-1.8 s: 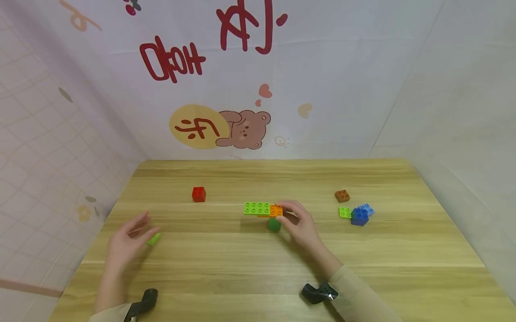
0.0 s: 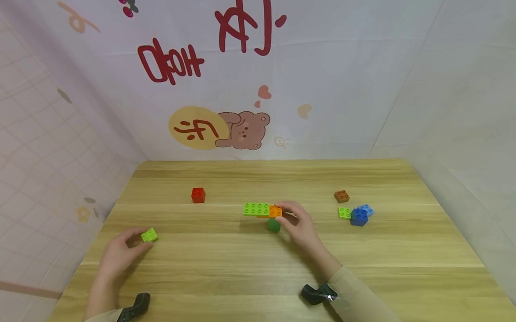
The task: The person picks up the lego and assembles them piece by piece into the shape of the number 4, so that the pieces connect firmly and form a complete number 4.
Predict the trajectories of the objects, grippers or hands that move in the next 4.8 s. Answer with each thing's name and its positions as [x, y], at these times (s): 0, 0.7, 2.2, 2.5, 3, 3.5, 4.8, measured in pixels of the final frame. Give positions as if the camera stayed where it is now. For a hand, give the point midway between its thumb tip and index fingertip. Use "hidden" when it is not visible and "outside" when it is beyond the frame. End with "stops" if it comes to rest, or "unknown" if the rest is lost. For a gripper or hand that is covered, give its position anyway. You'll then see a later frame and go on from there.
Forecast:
small lime green square brick: [149, 235] [176, 226] [249, 218] [252, 218] [251, 216] hidden hidden
left hand: [150, 238] [176, 228] [247, 214] [252, 212] [251, 211] [252, 206] [252, 207]

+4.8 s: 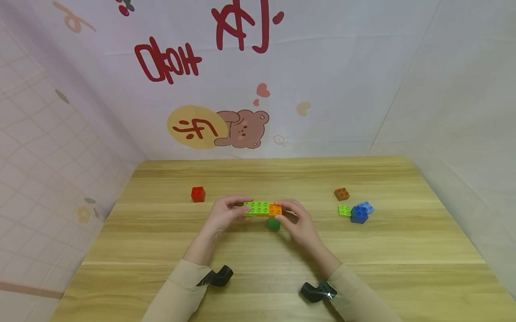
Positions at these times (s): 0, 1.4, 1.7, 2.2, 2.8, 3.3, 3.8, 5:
dark blue brick: [360, 215] [360, 215] [360, 215] [360, 215] [360, 215] [360, 215] [374, 208] [376, 208]
right hand: [276, 211] [276, 211] [276, 211] [276, 211] [299, 209] [334, 210] [346, 210] [346, 212]

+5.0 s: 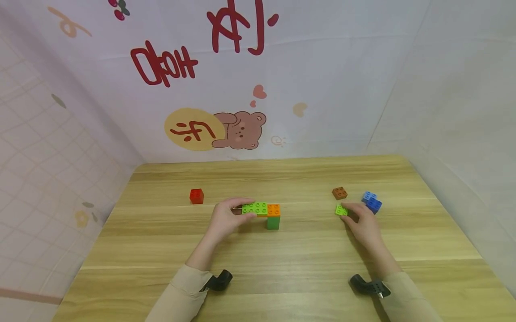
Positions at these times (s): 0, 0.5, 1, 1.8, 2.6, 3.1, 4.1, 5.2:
small lime green square brick: [341, 211] [337, 214] [310, 218] [292, 212] [275, 208] stops
right hand: [344, 212] [339, 215] [312, 219] [292, 215] [276, 210] stops

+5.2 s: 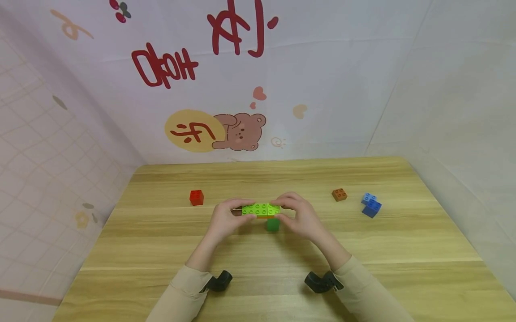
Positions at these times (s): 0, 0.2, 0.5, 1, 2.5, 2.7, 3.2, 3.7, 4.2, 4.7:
right hand: [273, 211] [273, 211] [273, 212] [273, 211] [305, 213] [321, 212] [357, 208] [378, 206] stops

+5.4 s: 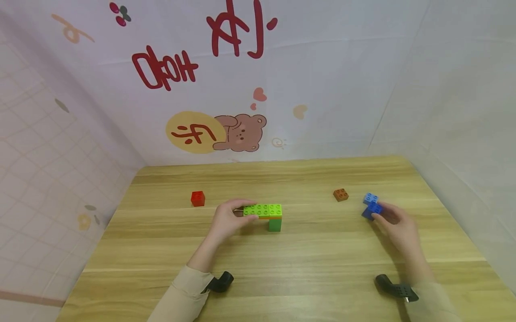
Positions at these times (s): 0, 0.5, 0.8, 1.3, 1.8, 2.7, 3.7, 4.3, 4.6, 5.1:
dark blue brick: [372, 211] [353, 211] [337, 210] [312, 208] [290, 205] [276, 206] stops
right hand: [378, 210] [358, 210] [341, 209] [316, 207] [293, 204] [278, 204] stops

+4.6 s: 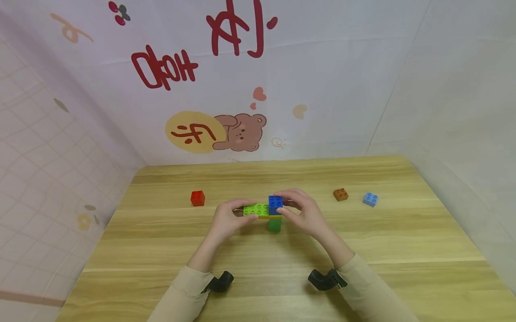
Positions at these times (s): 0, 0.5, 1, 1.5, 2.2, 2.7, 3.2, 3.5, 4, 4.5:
red brick: [198, 198] [198, 198] [198, 198] [198, 198] [198, 198] [198, 198] [198, 198] [197, 199] [200, 201] [213, 203]
left hand: [257, 210] [257, 210] [245, 205] [215, 191] [195, 188] [197, 193] [199, 197] [198, 198] [199, 200] [214, 201]

